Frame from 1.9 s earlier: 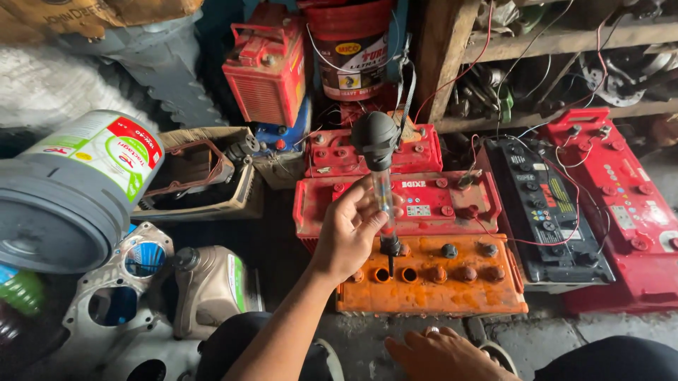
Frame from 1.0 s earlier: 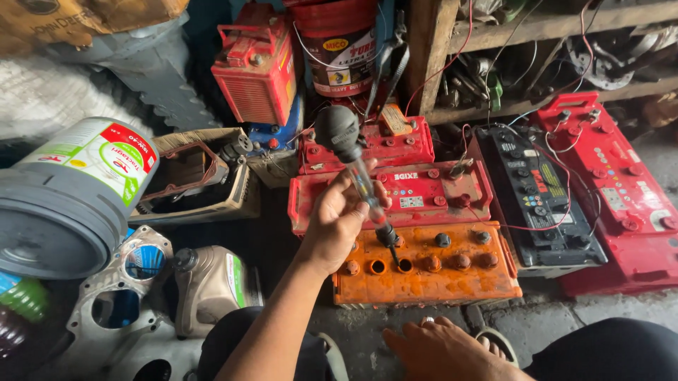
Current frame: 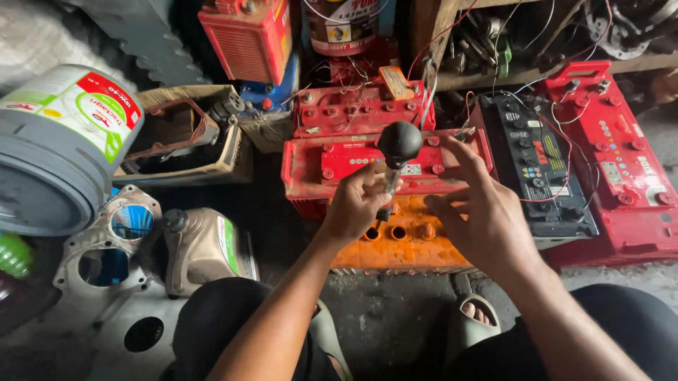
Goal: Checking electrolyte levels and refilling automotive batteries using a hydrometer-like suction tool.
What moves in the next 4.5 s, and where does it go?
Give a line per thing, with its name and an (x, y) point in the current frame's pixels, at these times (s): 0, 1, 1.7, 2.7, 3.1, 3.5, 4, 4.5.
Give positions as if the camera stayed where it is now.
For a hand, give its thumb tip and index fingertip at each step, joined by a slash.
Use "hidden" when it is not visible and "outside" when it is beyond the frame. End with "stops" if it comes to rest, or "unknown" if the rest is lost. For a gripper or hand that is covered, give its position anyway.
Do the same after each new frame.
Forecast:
hydrometer with black rubber bulb: (391, 178) (398, 191) stops
left hand: (389, 193)/(395, 173) (394, 207)/(396, 182) (392, 205)/(397, 185) (395, 206)/(399, 184) (387, 218)/(394, 202) stops
right hand: (430, 205)/(448, 144) (396, 184)/(419, 143) (391, 176)/(415, 148) (395, 174)/(416, 149) (396, 174)/(415, 149) (398, 172)/(418, 146) (399, 172)/(424, 143) (400, 172)/(419, 147)

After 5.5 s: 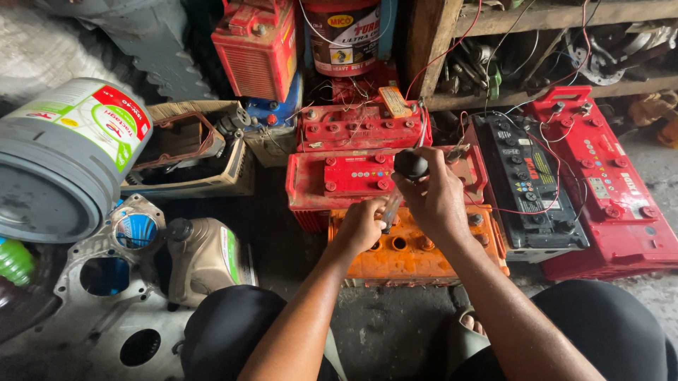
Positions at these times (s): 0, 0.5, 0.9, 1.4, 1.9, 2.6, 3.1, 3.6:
hydrometer with black rubber bulb: (397, 197) (397, 197) (396, 193) (401, 192) (424, 179) (436, 178) (432, 178) (445, 172)
orange battery cell cap: hidden hidden hidden hidden (342, 246) (343, 247) (344, 247) (393, 247)
left hand: (383, 223)/(393, 203) (384, 223)/(392, 203) (395, 219)/(387, 199) (380, 215)/(379, 185) (341, 245)/(342, 244) (342, 238)/(333, 233) (341, 249)/(342, 247) (393, 255)/(392, 247)
right hand: (395, 177)/(418, 150) (395, 178)/(415, 157) (394, 179)/(416, 148) (435, 155)/(425, 147) (466, 146)/(450, 137) (472, 151)/(457, 140) (470, 146)/(456, 133) (489, 142)/(475, 131)

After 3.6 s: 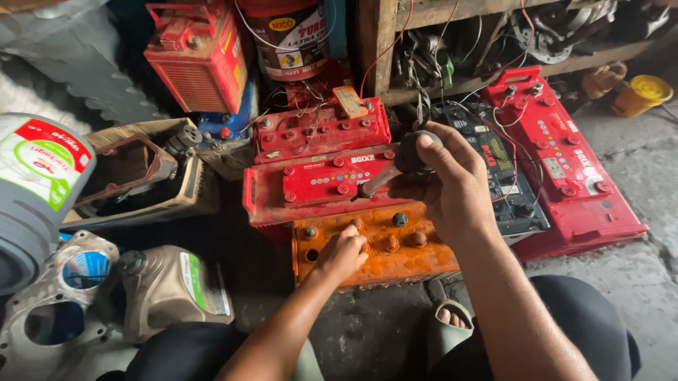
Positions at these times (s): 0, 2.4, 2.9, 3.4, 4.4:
hydrometer with black rubber bulb: (389, 173) hidden hidden (375, 162) (316, 198)
orange battery cell cap: (363, 247) hidden hidden hidden (369, 226)

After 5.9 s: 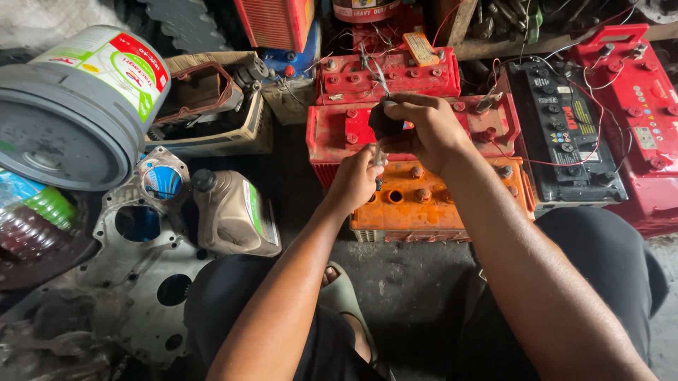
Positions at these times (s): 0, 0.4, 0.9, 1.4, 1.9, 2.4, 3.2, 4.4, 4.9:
hydrometer with black rubber bulb: (381, 150) (382, 151) (382, 151) (383, 151) (383, 151) (383, 151) (383, 152) (379, 167) (378, 169)
left hand: (381, 167)/(381, 155) (381, 167)/(380, 152) (381, 167)/(380, 153) (380, 167)/(380, 155) (381, 167)/(380, 154) (381, 167)/(379, 154) (381, 167)/(381, 152) (377, 181)/(378, 169) (376, 183)/(378, 166)
right hand: (393, 106)/(382, 100) (393, 103)/(383, 100) (399, 92)/(385, 106) (401, 89)/(386, 107) (392, 103)/(384, 100) (405, 84)/(386, 107) (387, 107)/(385, 103) (382, 136)/(382, 129) (377, 135)/(376, 128)

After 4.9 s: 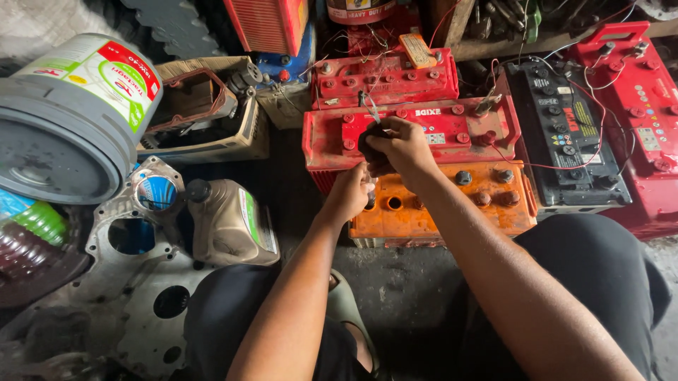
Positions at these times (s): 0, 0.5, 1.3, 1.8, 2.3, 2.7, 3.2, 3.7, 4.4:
right hand: (370, 138)/(369, 131) (369, 136)/(368, 132) (366, 133)/(366, 132) (368, 130)/(366, 134) (368, 130)/(366, 135) (367, 131)/(366, 136) (368, 132)/(365, 136) (369, 127)/(365, 132) (383, 108)/(374, 118)

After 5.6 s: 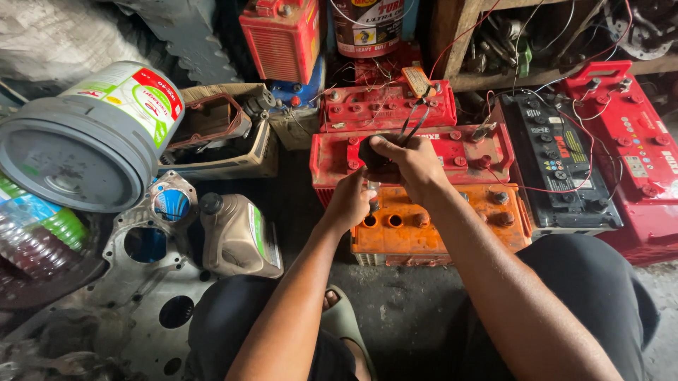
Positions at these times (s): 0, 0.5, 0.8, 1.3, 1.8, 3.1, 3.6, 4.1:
hydrometer with black rubber bulb: (373, 179) (362, 172) (357, 166) (352, 168) (343, 170) (351, 171) (354, 179) (357, 181)
left hand: (375, 192)/(375, 170) (365, 185)/(369, 164) (360, 182)/(366, 161) (358, 185)/(363, 164) (354, 193)/(351, 164) (331, 153)/(350, 165) (323, 151)/(351, 156) (319, 146)/(348, 157)
right hand: (378, 139)/(372, 144) (429, 124)/(402, 147) (375, 277)/(369, 274) (389, 375)/(398, 358) (392, 380)/(402, 357) (388, 371)/(390, 349) (392, 375)/(393, 349) (394, 376)/(393, 348)

